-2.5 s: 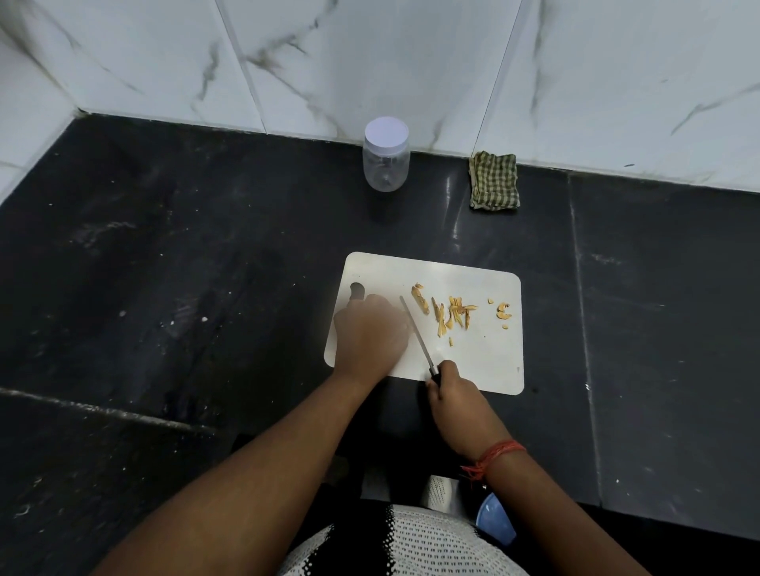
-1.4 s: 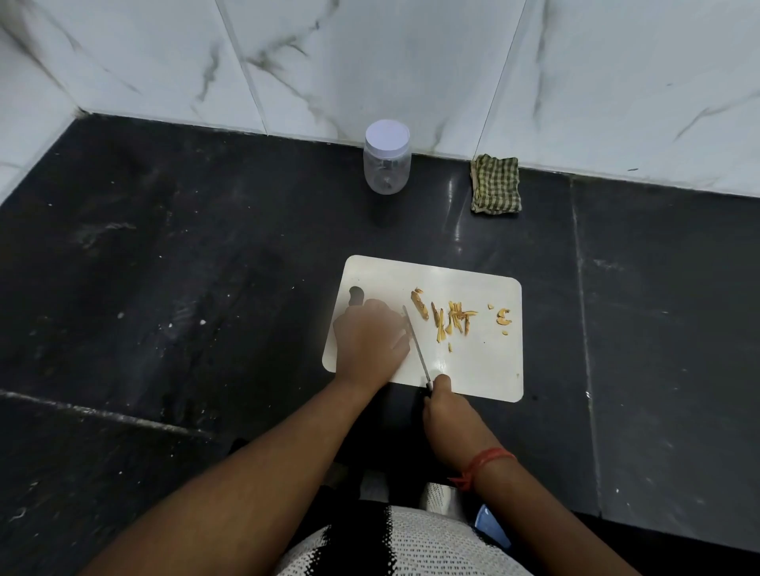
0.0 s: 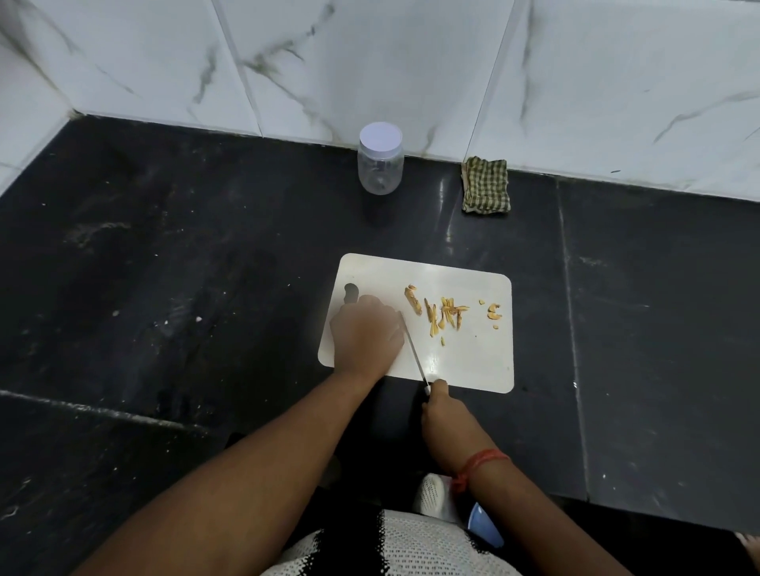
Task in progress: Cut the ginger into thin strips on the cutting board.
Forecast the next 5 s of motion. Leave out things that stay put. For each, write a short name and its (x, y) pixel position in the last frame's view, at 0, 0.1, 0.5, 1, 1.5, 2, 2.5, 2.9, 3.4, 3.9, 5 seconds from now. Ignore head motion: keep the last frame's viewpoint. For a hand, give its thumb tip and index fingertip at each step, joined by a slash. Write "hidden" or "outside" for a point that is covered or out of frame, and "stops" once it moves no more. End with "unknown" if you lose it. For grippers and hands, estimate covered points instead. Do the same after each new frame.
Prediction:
black-handled kitchen knife: (419, 365) (420, 354) (426, 371) (420, 360) (423, 366) (449, 383) (431, 367) (436, 364) (433, 356) (433, 352) (438, 344)
right hand: (435, 405)/(429, 397) (434, 392)/(429, 390) (438, 409)/(434, 404) (436, 400)/(429, 395) (438, 406)/(432, 402) (461, 425)/(459, 424) (442, 407)/(443, 400) (443, 402)/(445, 394) (441, 388)/(447, 387) (443, 382)/(449, 382) (452, 372)/(451, 370)

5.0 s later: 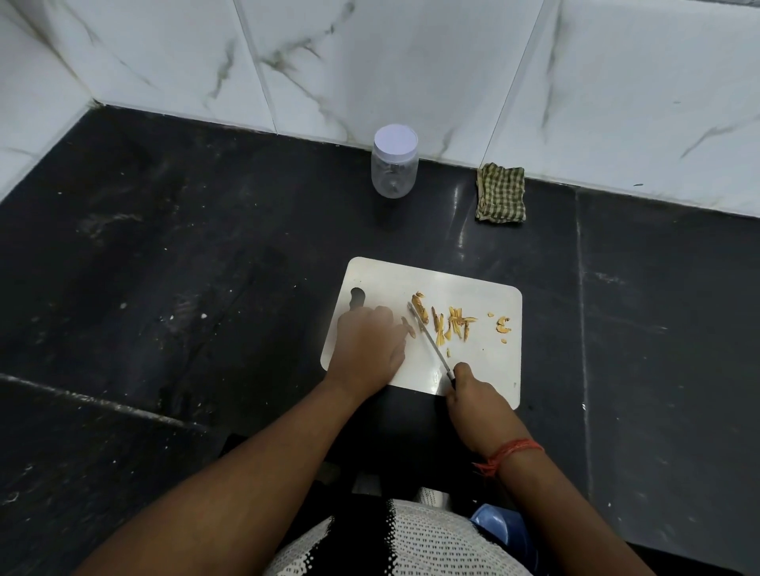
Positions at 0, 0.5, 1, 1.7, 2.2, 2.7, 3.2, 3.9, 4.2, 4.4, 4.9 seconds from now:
black-handled kitchen knife: (441, 355) (452, 347) (441, 344) (462, 356) (469, 343) (463, 339) (437, 351) (422, 358) (428, 357) (431, 354) (435, 352)
left hand: (399, 340)/(400, 332) (408, 328)/(397, 328) (403, 328)/(400, 328) (406, 338)/(409, 329) (406, 333)/(403, 335) (396, 322)/(399, 315) (405, 332)/(403, 314) (397, 350)/(398, 323) (397, 352)/(401, 321) (397, 351)/(403, 320) (395, 350)/(411, 322)
right hand: (453, 385)/(452, 384) (459, 382)/(460, 386) (444, 379)/(451, 384) (458, 381)/(462, 391) (465, 370)/(471, 377) (458, 369)/(465, 380) (435, 386)/(441, 389) (423, 395)/(430, 395) (430, 394)/(434, 392) (435, 392)/(439, 391) (440, 389)/(444, 390)

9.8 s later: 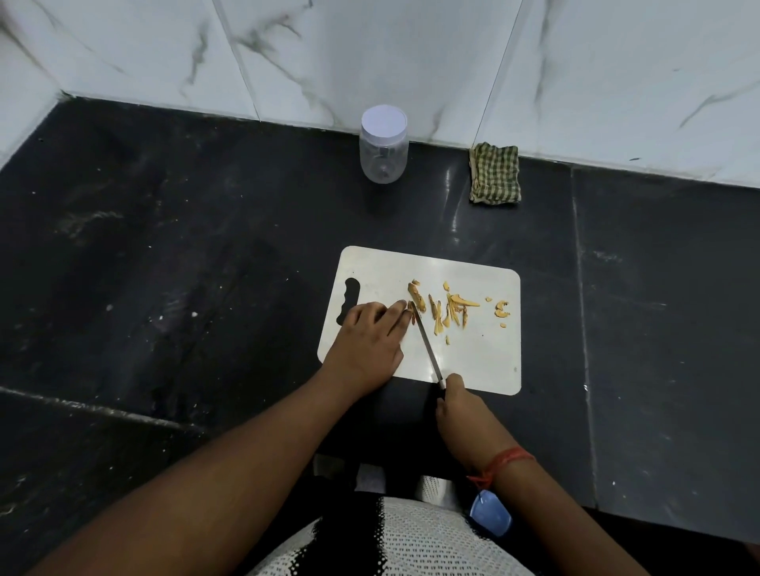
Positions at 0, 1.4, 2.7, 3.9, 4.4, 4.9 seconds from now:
black-handled kitchen knife: (433, 356) (428, 344) (434, 347) (508, 347) (527, 337) (509, 324)
left hand: (393, 345)/(401, 313) (391, 345)/(400, 313) (395, 341)/(401, 309) (422, 330)/(430, 327) (462, 307)/(457, 305) (419, 296)/(418, 291)
right hand: (444, 400)/(441, 394) (438, 381)/(436, 378) (449, 389)/(443, 384) (491, 381)/(496, 395) (507, 370)/(512, 385) (493, 359)/(497, 372)

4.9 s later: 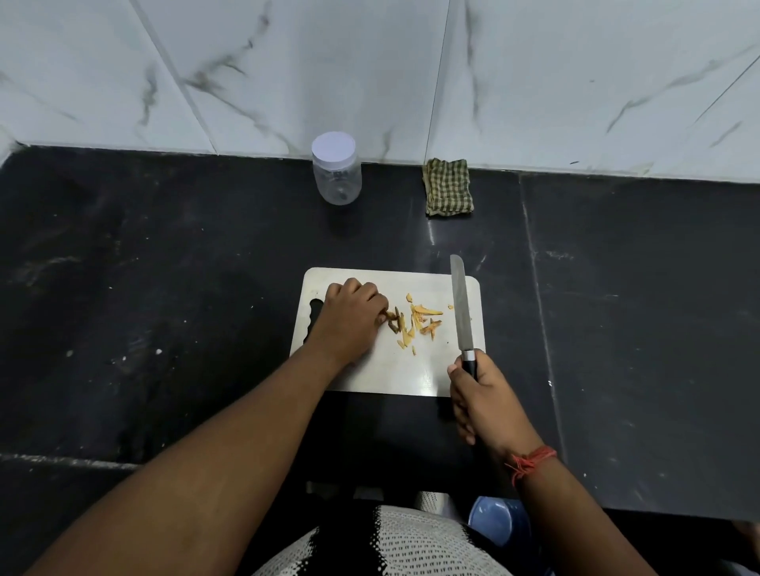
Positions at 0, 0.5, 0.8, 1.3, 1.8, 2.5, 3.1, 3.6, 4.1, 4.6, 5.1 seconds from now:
black-handled kitchen knife: (464, 329) (439, 328) (435, 330) (426, 336) (407, 351) (377, 351) (372, 347) (369, 345) (368, 341) (370, 349) (374, 348)
thick brown ginger piece: (387, 315) (374, 319) (363, 318) stops
left hand: (382, 310)/(381, 305) (376, 322)/(363, 315) (363, 317)/(356, 307) (353, 320)/(355, 323) (361, 330)/(356, 312) (357, 349)/(355, 319) (359, 354)/(362, 328) stops
right hand: (453, 364)/(457, 377) (429, 364)/(433, 376) (423, 365)/(428, 377) (414, 372)/(418, 383) (403, 383)/(409, 391) (382, 383)/(387, 384) (381, 383)/(378, 379) (384, 381)/(379, 373) (378, 379)/(374, 370) (383, 384)/(377, 379) (384, 385)/(382, 376)

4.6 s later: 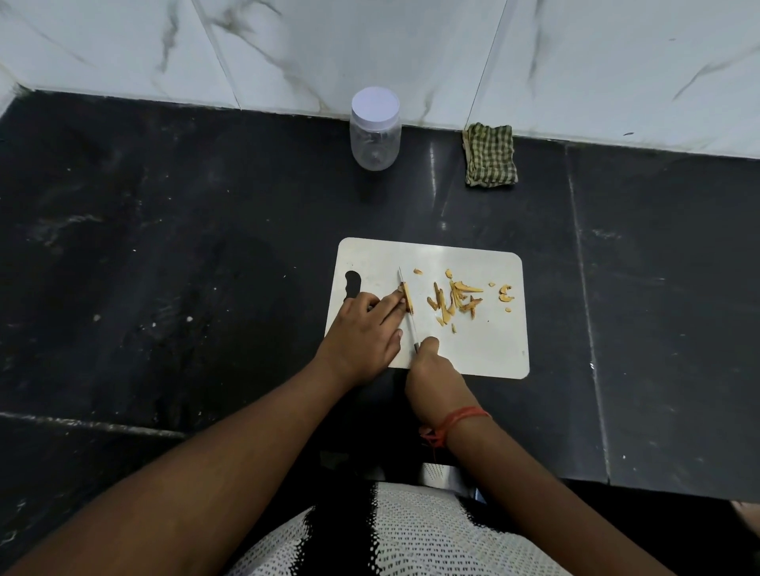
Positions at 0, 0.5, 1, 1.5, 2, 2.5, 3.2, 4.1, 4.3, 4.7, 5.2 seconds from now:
black-handled kitchen knife: (412, 325) (415, 324) (416, 330) (418, 326) (423, 326) (422, 332) (424, 338) (431, 329) (428, 329) (434, 326) (434, 332)
right hand: (424, 362)/(418, 357) (426, 363)/(421, 353) (429, 368)/(424, 361) (432, 367)/(427, 357) (435, 364)/(432, 357) (439, 371)/(433, 363) (438, 379)/(434, 376) (443, 360)/(442, 353) (447, 364)/(444, 345) (452, 361)/(451, 339) (453, 367)/(447, 357)

